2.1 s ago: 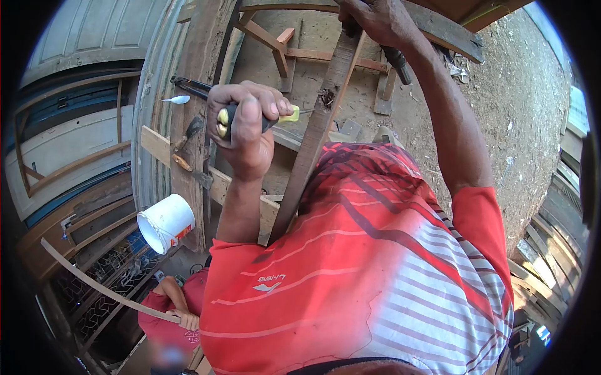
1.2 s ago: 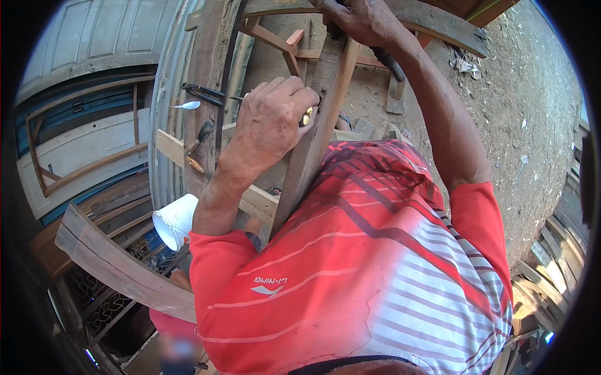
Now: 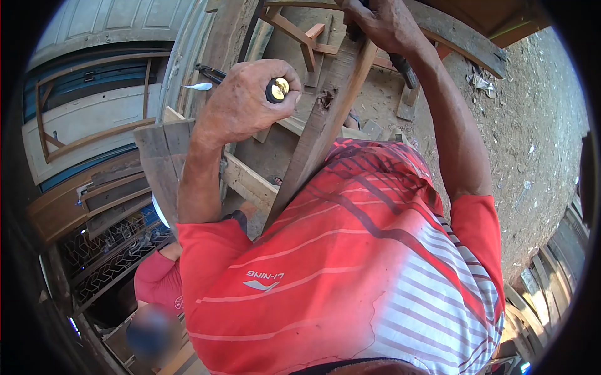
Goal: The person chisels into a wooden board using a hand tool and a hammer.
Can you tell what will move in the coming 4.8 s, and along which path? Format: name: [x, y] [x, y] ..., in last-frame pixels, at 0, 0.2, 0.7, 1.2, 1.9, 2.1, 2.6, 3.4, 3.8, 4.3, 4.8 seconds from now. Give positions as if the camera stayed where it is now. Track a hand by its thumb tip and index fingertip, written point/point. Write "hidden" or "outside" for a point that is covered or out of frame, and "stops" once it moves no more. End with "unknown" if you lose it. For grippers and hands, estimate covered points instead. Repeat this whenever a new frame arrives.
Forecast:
black and yellow screwdriver: [280, 90] [265, 94] [249, 167] [250, 256] [261, 284] [260, 283] [270, 245] [309, 240] [341, 240] [306, 170] [299, 188]
claw hammer: [392, 51] [384, 44] [369, 22] [348, 4] outside [345, 2] [345, 9] [410, 46] [475, 78] [466, 92] [465, 97]
wooden plank with dark stains: [322, 127] [316, 130] [307, 155] [296, 193] [277, 216] [275, 208] [295, 166] [361, 140] [378, 143] [373, 138] [370, 138]
left hand: [292, 96]/[289, 89] [280, 99]/[277, 95] [271, 174]/[250, 159] [268, 257]/[244, 248] [261, 278]/[247, 287] [256, 271]/[241, 277] [276, 232]/[252, 231] [316, 240]/[300, 238] [350, 236]/[333, 237] [323, 176]/[304, 160] [319, 190]/[304, 180]
right hand: outside/[355, 2] outside/[350, 3] [333, 3]/[342, 9] [326, 8]/[334, 10] outside [328, 8]/[329, 9] [322, 11]/[332, 13] [406, 60]/[404, 44] [465, 89]/[463, 82] [456, 92]/[455, 86] [457, 89]/[455, 88]

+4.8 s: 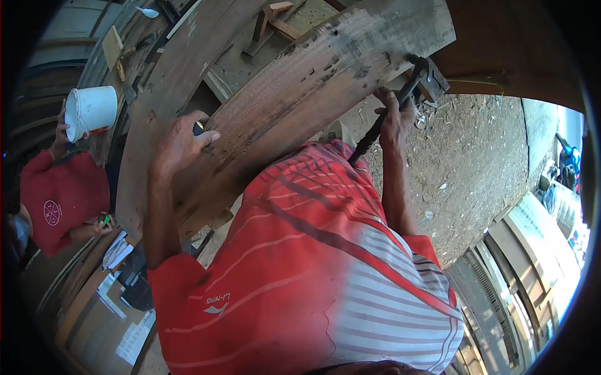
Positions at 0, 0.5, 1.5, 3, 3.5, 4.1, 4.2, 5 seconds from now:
black and yellow screwdriver: [199, 128] [214, 115] [213, 116] [208, 116] [205, 174] [214, 173] hidden hidden
claw hammer: [396, 103] [413, 109] [382, 112] [401, 103] [411, 106] [446, 55] [441, 50] [467, 50]
wooden plank with dark stains: [286, 101] [303, 93] [292, 105] [291, 96] [240, 143] [222, 189] [211, 215] [287, 303]
left hand: [218, 135]/[207, 122] [228, 122]/[216, 107] [233, 120]/[219, 111] [228, 123]/[214, 110] [216, 164]/[194, 152] [223, 170]/[200, 161] [225, 168]/[202, 160] [279, 207]/[261, 199]
right hand: [392, 92]/[390, 92] [415, 108]/[409, 101] [366, 112]/[373, 121] [395, 97]/[395, 109] [417, 84]/[410, 90] [431, 57]/[438, 39] [425, 60]/[431, 32] [456, 68]/[460, 47]

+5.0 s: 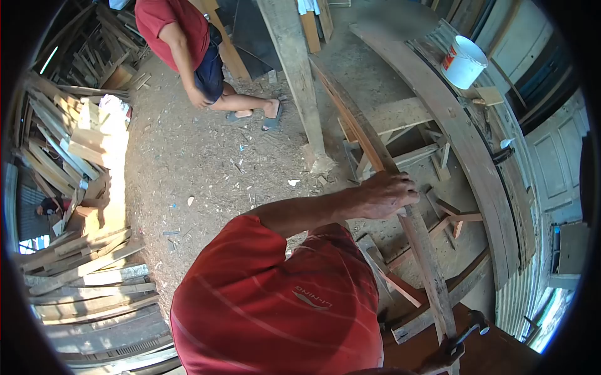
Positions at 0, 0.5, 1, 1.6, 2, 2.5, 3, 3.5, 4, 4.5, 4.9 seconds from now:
black and yellow screwdriver: hidden hidden hidden hidden [204, 107] [200, 156] [337, 213] [435, 205] [463, 200] [453, 208] [431, 238]
claw hammer: [460, 341] [472, 340] [449, 261] [384, 177] [362, 152] [312, 143] [424, 311] [409, 328] [418, 318] [412, 317] [409, 316]
wooden plank with dark stains: [404, 206] [355, 236] [230, 172] [191, 112] [232, 99] [239, 94] [199, 112] [199, 112] hidden hidden hidden
wide wooden plank with notch and crack: [460, 131] [460, 131] [460, 131] [460, 131] [460, 131] [460, 131] [460, 131] [460, 131] [488, 149] [489, 187] [471, 190]
left hand: [402, 207]/[414, 196] [360, 231]/[370, 215] [274, 176]/[274, 163] [218, 130]/[217, 118] [209, 110]/[211, 96] [208, 180]/[221, 159] [359, 226]/[354, 220] [465, 194]/[451, 202] [482, 186]/[476, 190] [474, 195]/[469, 199] [457, 225]/[450, 232]
right hand: [451, 335]/[459, 339] [459, 340]/[473, 337] [434, 267]/[455, 254] [371, 179]/[389, 164] [348, 160]/[364, 150] [304, 144]/[316, 138] [437, 301]/[429, 303] [421, 323]/[412, 323] [428, 315]/[415, 314] [425, 318]/[413, 315] [422, 310]/[413, 312]

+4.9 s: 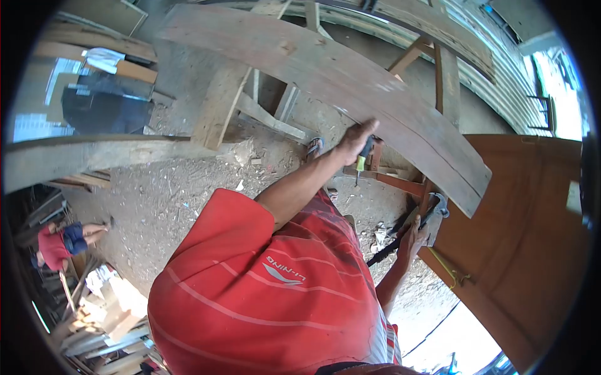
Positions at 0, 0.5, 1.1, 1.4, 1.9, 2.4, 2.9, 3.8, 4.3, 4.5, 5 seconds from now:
black and yellow screwdriver: [363, 155] [265, 94] [271, 124] [273, 123] [264, 72] [309, 46] [314, 43] [311, 57] [314, 52] [316, 50] [321, 52]
claw hammer: [413, 230] [393, 213] [370, 150] [353, 149] [352, 161] [345, 159] [342, 154] [322, 91] [312, 84] [340, 59] [342, 54]
wide wooden plank with notch and crack: [352, 82] [323, 75] [294, 78] [294, 79] [303, 85] stops
left hand: [377, 120]/[379, 127] [259, 55]/[270, 64] [280, 86]/[292, 97] [285, 98]/[289, 110] [274, 58]/[274, 64] [323, 39]/[322, 44] [326, 49]/[326, 48] [320, 69]/[319, 61] [322, 66]/[321, 61] [326, 62]/[322, 58] [329, 65]/[326, 61]
right hand: [421, 215]/[414, 222] [398, 200]/[394, 209] [372, 135]/[372, 142] [350, 138]/[347, 154] [343, 158]/[341, 171] [335, 156]/[334, 169] [332, 150]/[329, 168] [302, 99]/[312, 110] [306, 90]/[316, 104] [320, 59]/[322, 79] [320, 54]/[327, 76]

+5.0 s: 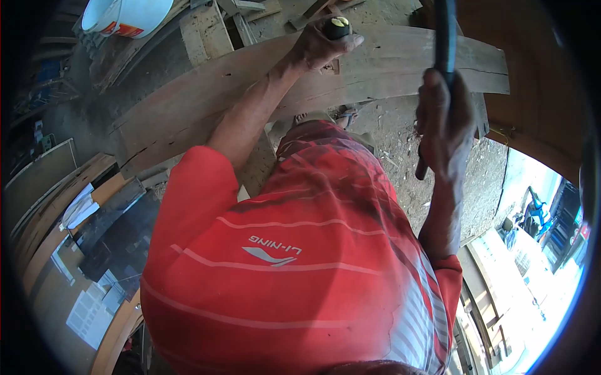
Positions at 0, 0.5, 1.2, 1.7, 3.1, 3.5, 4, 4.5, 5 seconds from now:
black and yellow screwdriver: [336, 33] [335, 31] [345, 50] [326, 34] [303, 51] [300, 54] [305, 50] [288, 58] [313, 51]
claw hammer: [444, 61] [405, 80] [406, 84] [406, 85] [391, 63] [488, 72] [481, 77] [397, 59] [461, 54]
left hand: [359, 43]/[349, 39] [359, 37]/[347, 36] [366, 21]/[359, 35] [342, 23]/[337, 21] [324, 57]/[309, 50] [319, 59]/[303, 53] [325, 61]/[305, 39] [294, 48]/[288, 52] [329, 63]/[314, 46]
right hand: [431, 73]/[427, 85] [395, 83]/[399, 97] [402, 79]/[399, 92] [399, 81]/[397, 91] [388, 91]/[403, 92] [440, 85]/[423, 82] [380, 85]/[392, 82] [391, 79]/[405, 91] [444, 90]/[437, 96]

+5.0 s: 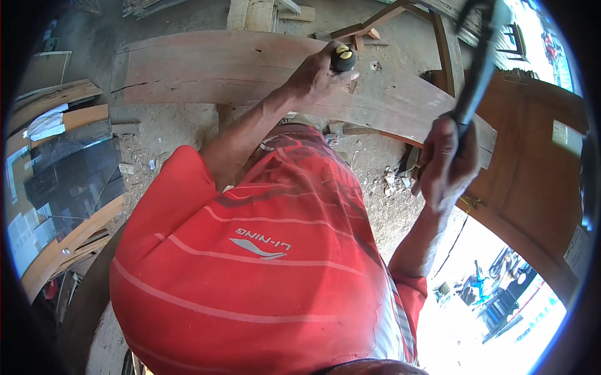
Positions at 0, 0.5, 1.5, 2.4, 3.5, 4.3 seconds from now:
black and yellow screwdriver: [344, 62] [343, 57] [336, 61] [324, 65] [345, 55] [347, 56]
claw hammer: [468, 101] [487, 92] [390, 97] [401, 121] stops
left hand: [352, 77]/[346, 59] [353, 73]/[341, 53] [348, 77]/[340, 53] [331, 46]/[316, 42] [351, 45]/[349, 43] [354, 44]/[357, 48]
right hand: [448, 120]/[438, 126] [461, 109]/[447, 109] [382, 107]/[389, 120] [396, 121]/[390, 133] stops

